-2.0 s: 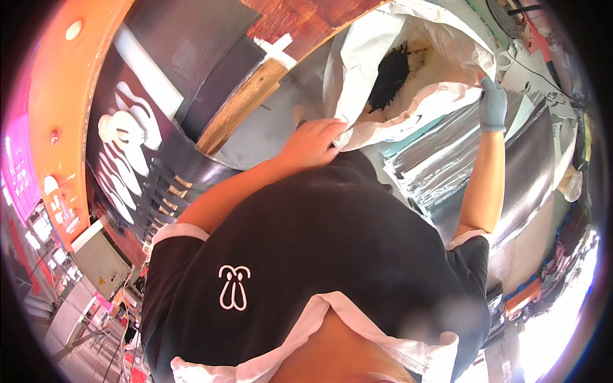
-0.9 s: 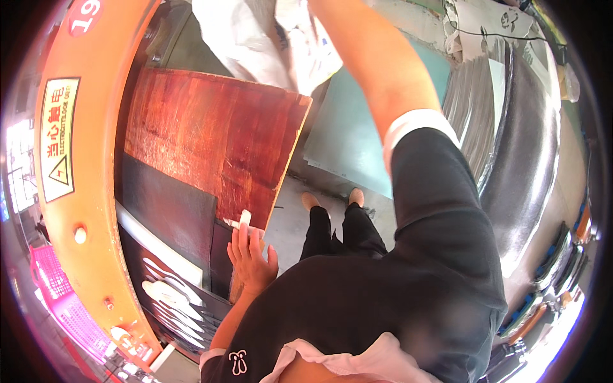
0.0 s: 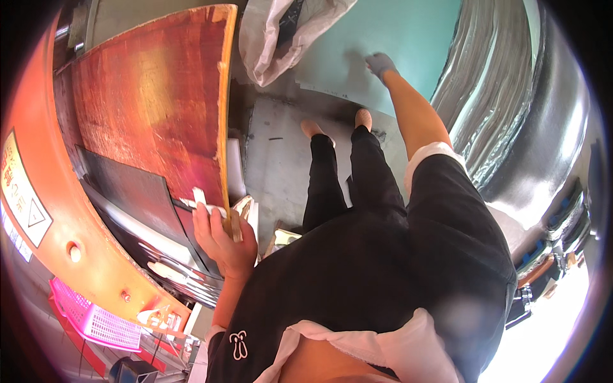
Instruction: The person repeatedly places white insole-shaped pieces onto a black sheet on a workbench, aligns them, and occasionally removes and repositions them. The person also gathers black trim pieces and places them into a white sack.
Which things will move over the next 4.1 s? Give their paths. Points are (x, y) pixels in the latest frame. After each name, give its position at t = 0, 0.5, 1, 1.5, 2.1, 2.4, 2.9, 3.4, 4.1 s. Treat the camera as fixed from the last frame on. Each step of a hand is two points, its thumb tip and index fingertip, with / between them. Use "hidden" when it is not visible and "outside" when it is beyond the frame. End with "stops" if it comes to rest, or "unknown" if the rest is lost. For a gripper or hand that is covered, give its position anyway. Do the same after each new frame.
small black trim strip: (276, 139) (276, 139) (276, 139) (276, 139) (277, 131) (288, 111) (283, 35) hidden hidden
left hand: (237, 219)/(214, 208) (311, 207)/(307, 195) (294, 169)/(293, 170) (275, 141)/(276, 146) (282, 138)/(281, 140) (290, 117)/(288, 118) (282, 37)/(274, 32) (373, 169)/(371, 154) (256, 287)/(243, 290)
right hand: (367, 59)/(370, 64) (393, 143)/(394, 145) (375, 174)/(378, 170) (412, 168)/(413, 167) (407, 154)/(407, 153) (399, 157)/(398, 154) (391, 159)/(394, 159) (386, 165)/(391, 160) (315, 216)/(320, 205)

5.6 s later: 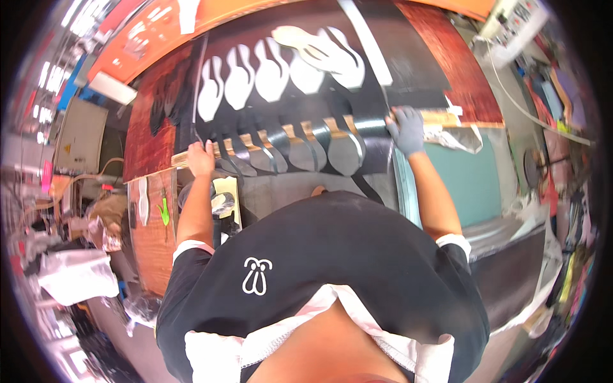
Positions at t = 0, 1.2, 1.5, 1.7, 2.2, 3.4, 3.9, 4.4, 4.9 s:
white insole-shaped cutting die: (311, 50) (313, 66) (297, 62) (231, 53) (203, 50) (223, 84) stops
black sheet with cutouts: (287, 91) (267, 78) (259, 73) (259, 73) (259, 73) (295, 95) (292, 105) (284, 123) (303, 115)
red wooden sliding board: (302, 81) (267, 109) stops
left hand: (209, 141)/(201, 145) (227, 131)/(218, 116) (234, 141)/(225, 123) (234, 142)/(223, 125) (231, 142)/(221, 127) (247, 215)/(249, 222) (256, 215)/(255, 214) (237, 219)/(241, 214) (234, 221)/(233, 215)
right hand: (387, 119)/(394, 110) (328, 90)/(336, 59) (309, 67)/(311, 58) (246, 55)/(250, 50) (209, 50)/(227, 37) (435, 163)/(441, 165) (419, 154)/(433, 143) (383, 139)/(382, 127) (383, 141)/(381, 133)

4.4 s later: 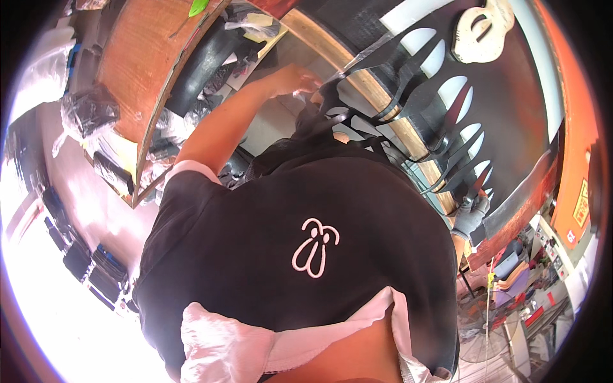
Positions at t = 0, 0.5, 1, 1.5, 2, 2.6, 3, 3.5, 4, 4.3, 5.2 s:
white insole-shaped cutting die: (484, 29) (484, 29) (484, 29) (484, 16) (495, 13) (499, 12) hidden hidden hidden hidden hidden
black sheet with cutouts: (460, 101) (459, 97) (497, 88) stops
red wooden sliding board: (445, 62) (445, 62) (445, 62) (445, 62) (445, 62) (445, 62) (445, 62) (443, 35) (464, 50) (463, 55) (447, 61)
left hand: (313, 90)/(318, 86) (307, 88)/(308, 77) outside outside outside outside outside (357, 31)/(346, 30) outside outside outside
right hand: (471, 196)/(479, 191) (470, 199)/(474, 193) (477, 125)/(495, 120) (442, 47)/(486, 42) (448, 48)/(489, 42) (449, 50)/(486, 42) (451, 57)/(486, 52) (477, 198)/(476, 197) (486, 187)/(489, 190) (529, 184)/(531, 182) (498, 154)/(491, 154)

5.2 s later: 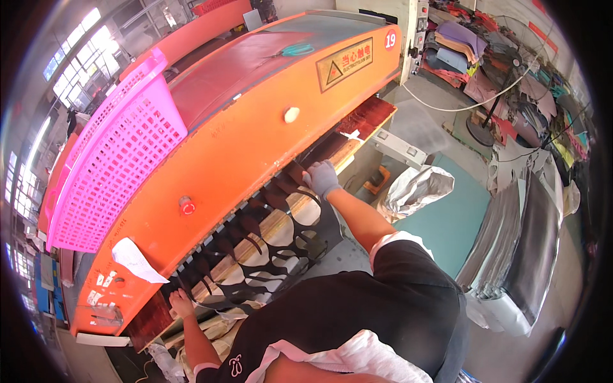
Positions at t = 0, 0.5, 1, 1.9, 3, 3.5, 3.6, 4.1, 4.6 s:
white insole-shaped cutting die: (126, 235) (126, 235) (126, 235) (133, 255) (165, 224) (179, 229) (183, 229) (182, 233) (180, 193)
red wooden sliding board: (254, 228) (239, 233) (221, 240) (239, 251) (239, 251) (239, 251) (239, 251) (239, 251) (223, 228)
left hand: (178, 288)/(180, 294) (176, 300)/(176, 307) (179, 304)/(176, 313) (179, 276)/(172, 266) (166, 253)/(168, 261) (166, 204)/(167, 201) (168, 204)/(171, 199) (157, 213)/(160, 207) (166, 290)/(164, 288)
right hand: (303, 172)/(311, 175) (312, 179)/(319, 182) (291, 175)/(300, 162) (164, 250)/(174, 232) (184, 239)/(184, 213) (202, 262)/(193, 231) (203, 262)/(193, 232) (191, 270)/(179, 241) (224, 249)/(222, 242)

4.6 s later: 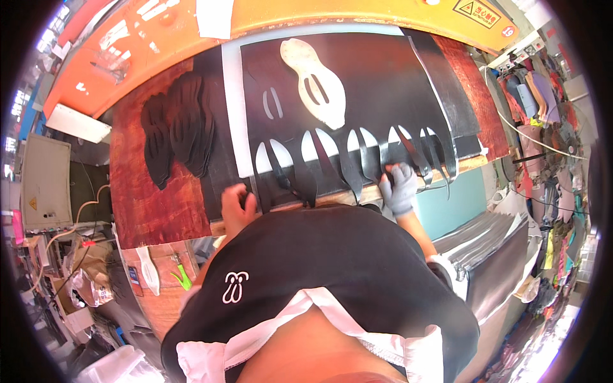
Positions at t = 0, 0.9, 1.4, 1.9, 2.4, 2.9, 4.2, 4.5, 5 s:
white insole-shaped cutting die: (314, 83) (314, 83) (314, 83) (314, 83) (314, 83) (333, 111) (372, 105) (370, 109) (365, 116)
black sheet with cutouts: (343, 117) (343, 117) (343, 117) (343, 117) (343, 117) (343, 117) (343, 117) (343, 117) (359, 152)
red wooden sliding board: (305, 120) (335, 124) (329, 98) (344, 99) (351, 112) (369, 152) stops
left hand: (250, 191)/(246, 186) (252, 128)/(248, 139) (245, 105)/(236, 116) (263, 139)/(257, 154) (282, 208)/(281, 224) (322, 158)/(313, 137) (332, 161)/(345, 141) (334, 161)/(344, 143) (335, 165)/(341, 147)
right hand: (388, 182)/(394, 175) (437, 103)/(436, 101) (425, 88)/(425, 94) (461, 111)/(453, 117) (474, 135)/(478, 132) (331, 132)/(348, 98) (378, 112)/(384, 91) (374, 122)/(377, 99) (413, 163)/(421, 147)

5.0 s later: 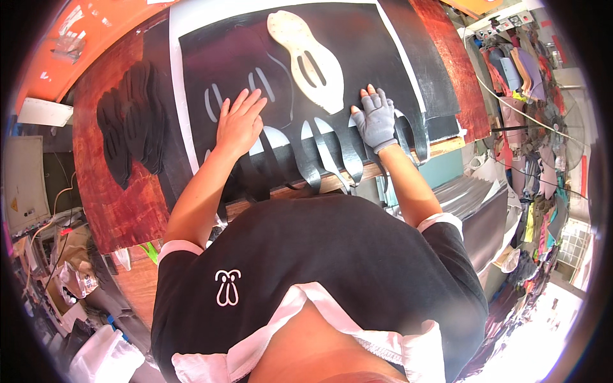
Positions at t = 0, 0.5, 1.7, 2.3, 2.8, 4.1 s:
white insole-shaped cutting die: (308, 61) (308, 61) (308, 61) hidden hidden (285, 73)
red wooden sliding board: (273, 105) (273, 105) (320, 114) (338, 129) (330, 131) (282, 101)
left hand: (257, 118)/(263, 100) (246, 136)/(248, 116) (208, 158)/(208, 164) (210, 161)/(206, 167) (215, 167)/(211, 179) (262, 89)/(256, 67)
right hand: (353, 111)/(363, 94) (356, 126)/(363, 107) (452, 62)/(445, 60) (412, 110)/(413, 109) (420, 116)/(416, 117) (268, 88)/(290, 52)

